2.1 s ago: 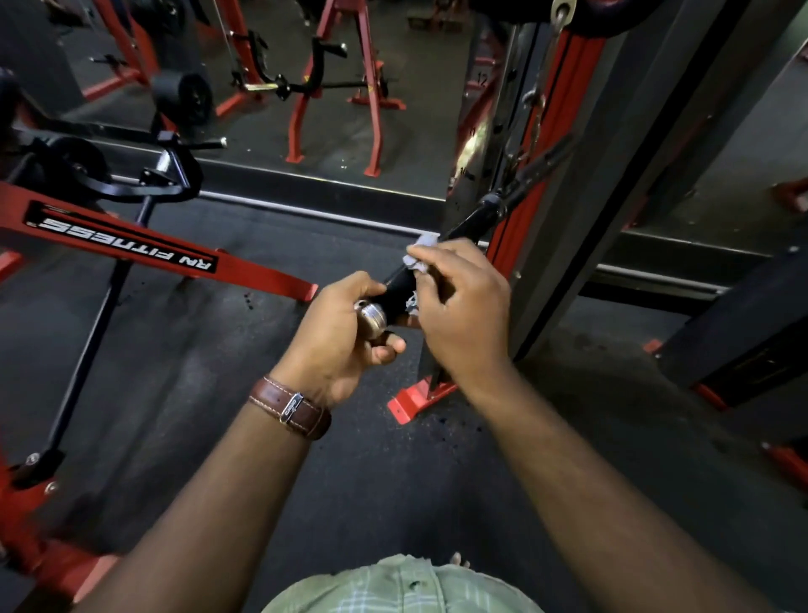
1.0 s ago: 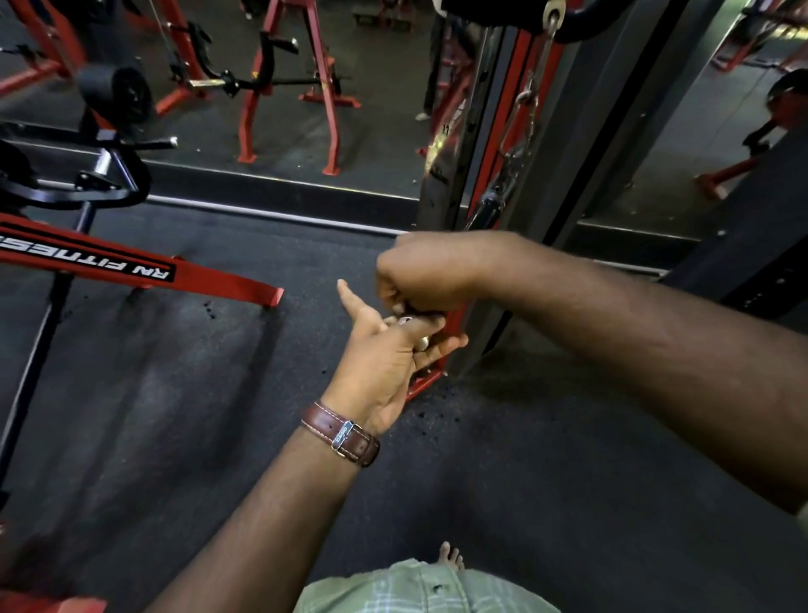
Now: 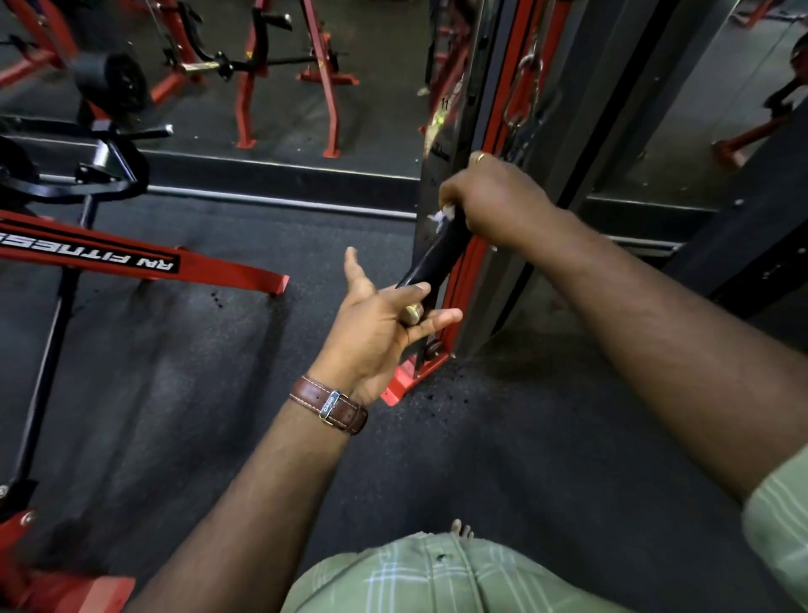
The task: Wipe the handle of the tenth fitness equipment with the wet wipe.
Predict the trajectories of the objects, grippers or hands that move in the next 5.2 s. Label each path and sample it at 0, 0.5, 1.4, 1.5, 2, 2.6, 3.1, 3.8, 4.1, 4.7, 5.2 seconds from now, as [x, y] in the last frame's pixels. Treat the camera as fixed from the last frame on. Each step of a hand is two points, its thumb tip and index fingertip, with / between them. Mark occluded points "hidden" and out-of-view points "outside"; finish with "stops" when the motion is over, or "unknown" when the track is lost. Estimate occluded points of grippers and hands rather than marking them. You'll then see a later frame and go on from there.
crumpled white wet wipe: [442, 217] [427, 291] [476, 311] [473, 303] [471, 275] [452, 285] [447, 238] [437, 197] [443, 231] [490, 180] [472, 158]
black straight cable bar with silver end cap: [492, 186] [476, 201] [495, 182] [497, 183] [490, 185] [487, 186] [471, 195] [449, 191] [449, 182] [433, 176] [452, 171]
left hand: [426, 292]/[365, 250] [457, 221]/[488, 261] [528, 224]/[516, 239] [528, 215]/[518, 231] [515, 220]/[504, 237] [493, 205]/[494, 237] [410, 197]/[491, 254] [437, 284]/[442, 271] [402, 296]/[413, 271] [429, 222]/[398, 169] [474, 182]/[436, 188]
right hand: [459, 215]/[439, 213] [456, 290]/[420, 286] [501, 353]/[481, 339] [495, 346]/[483, 326] [478, 296]/[490, 264] [458, 296]/[448, 276] [462, 245]/[453, 233] [449, 196]/[436, 190] [449, 207]/[437, 201] [502, 181]/[493, 158] [494, 158]/[484, 158]

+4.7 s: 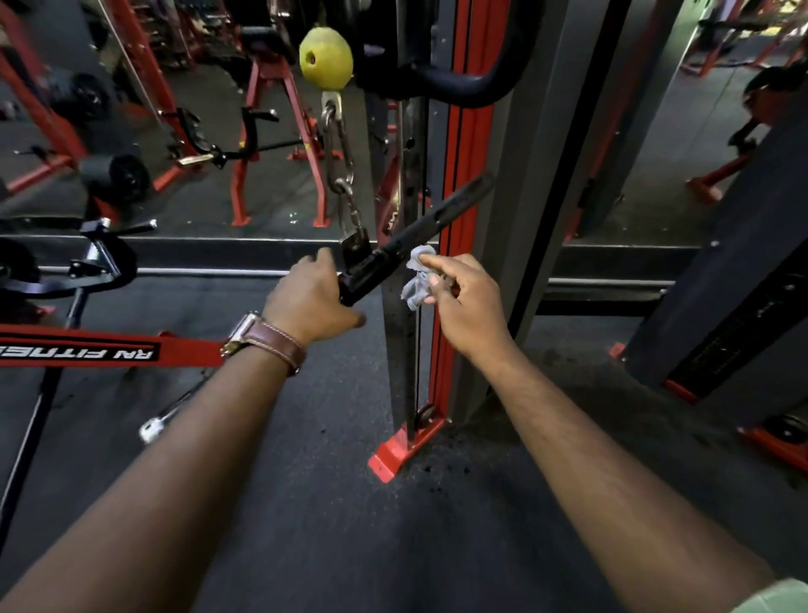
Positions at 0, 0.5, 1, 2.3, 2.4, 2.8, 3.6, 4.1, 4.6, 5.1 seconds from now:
crumpled white wet wipe: [419, 277] [403, 254] [452, 250] [464, 265] [478, 267] [428, 251] [469, 274] [404, 258] [430, 251] [455, 245]
black straight cable bar with silver end cap: [365, 274] [380, 271] [366, 282] [358, 280] [362, 283] [389, 280] [393, 271] [388, 277] [386, 276] [394, 273]
left hand: [364, 321]/[331, 270] [404, 280]/[365, 289] [398, 283]/[357, 274] [395, 285]/[338, 291] [400, 283]/[342, 291] [430, 278]/[370, 293] [430, 273]/[378, 286] [424, 272]/[372, 283] [422, 278]/[362, 285] [430, 283]/[437, 244]
right hand: [430, 278]/[420, 256] [424, 252]/[417, 252] [457, 266]/[456, 254] [453, 282]/[465, 256] [457, 285]/[470, 269] [435, 259]/[440, 247] [469, 285]/[462, 265] [445, 264]/[424, 253] [483, 249]/[468, 247] [458, 251]/[441, 236]

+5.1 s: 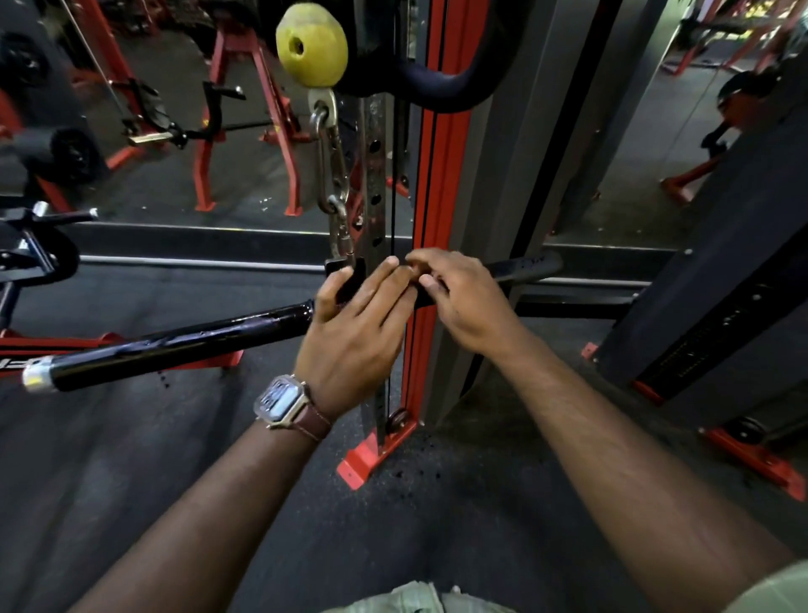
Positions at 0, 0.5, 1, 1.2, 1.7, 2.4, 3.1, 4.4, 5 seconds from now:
crumpled white wet wipe: [423, 271] [453, 263] [516, 269] [469, 277] [546, 277] [534, 279] [458, 300] [559, 224] [512, 264]
black straight cable bar with silver end cap: [350, 307] [356, 311] [349, 314] [357, 316] [348, 320] [343, 321] [314, 315] [296, 332] [314, 329]
left hand: [392, 317]/[400, 274] [397, 305]/[392, 292] [408, 303]/[392, 290] [411, 300]/[395, 296] [422, 313]/[398, 299] [422, 305]/[387, 307] [398, 319]/[380, 303] [408, 307]/[375, 294] [425, 287]/[392, 283]
right hand: [426, 279]/[407, 261] [469, 271]/[453, 271] [505, 265]/[508, 254] [493, 268]/[495, 257] [549, 271]/[551, 259] [525, 270]/[525, 260] [459, 301]/[449, 305] [555, 228]/[553, 209] [499, 266]/[513, 233]

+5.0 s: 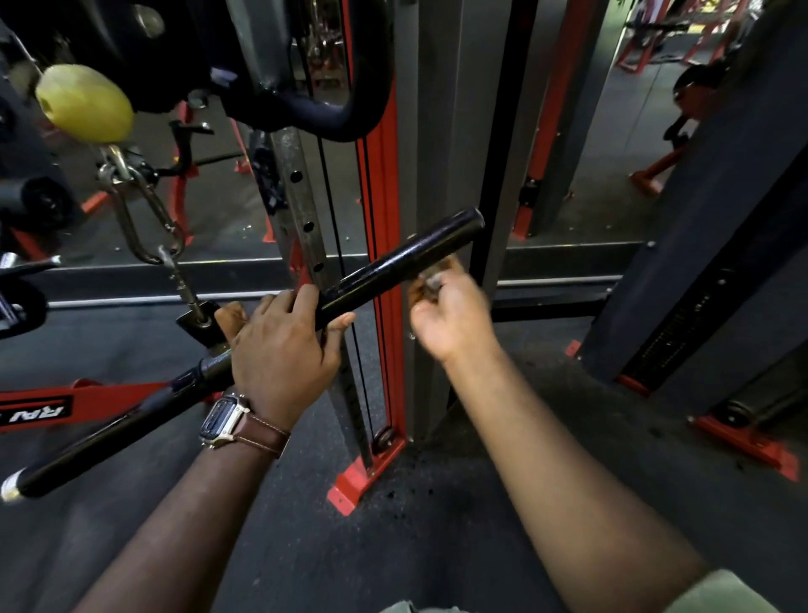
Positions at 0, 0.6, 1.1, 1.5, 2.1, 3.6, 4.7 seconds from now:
crumpled white wet wipe: [433, 279] [409, 249] [408, 262] [433, 264] [467, 268] [442, 256] [291, 89]
black straight cable bar with silver end cap: [230, 364] [241, 362] [242, 359] [240, 361] [220, 363] [253, 347] [263, 355]
left hand: [343, 311]/[313, 310] [357, 313]/[324, 312] [353, 318]/[323, 317] [355, 332]/[328, 322] [333, 323]/[308, 311] [367, 297]/[333, 290] [355, 140]/[313, 99]
right hand: [423, 282]/[429, 249] [418, 254]/[416, 244] [417, 267]/[409, 259] [427, 270]/[413, 267] [458, 268]/[457, 241] [440, 231]/[442, 232] [296, 88]/[292, 91]

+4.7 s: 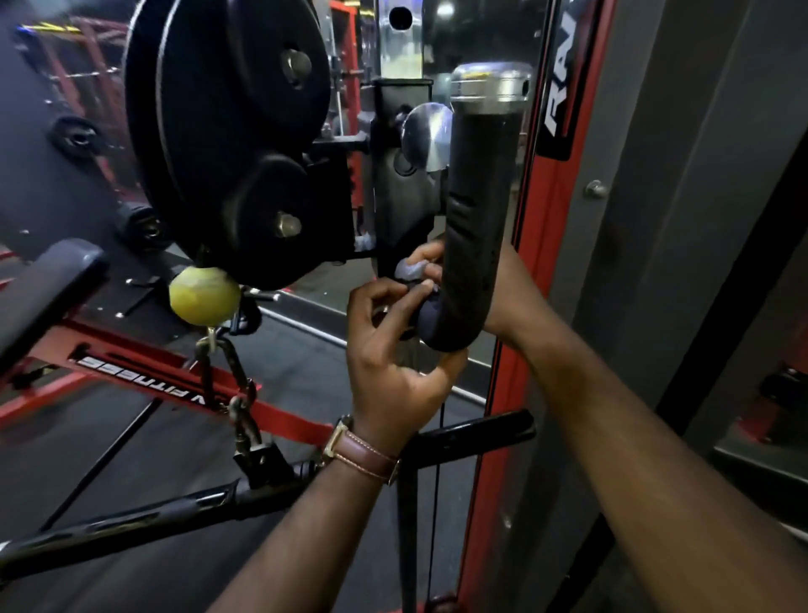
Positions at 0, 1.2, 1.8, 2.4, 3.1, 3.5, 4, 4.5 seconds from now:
crumpled white wet wipe: [412, 269] [444, 277] [463, 313] [439, 294] [487, 271] hidden hidden hidden
left hand: [455, 336]/[422, 288] [484, 313]/[451, 311] [442, 317]/[456, 306] [427, 310]/[449, 294] [420, 297]/[509, 275] [425, 306]/[438, 279] [417, 314]/[363, 290] [409, 310]/[430, 281]
right hand: [414, 271]/[415, 269] [450, 271]/[437, 262] [471, 303]/[453, 294] [455, 300]/[441, 285] [497, 240]/[485, 225] [465, 267]/[447, 251] [391, 278]/[390, 282] [436, 261]/[419, 258]

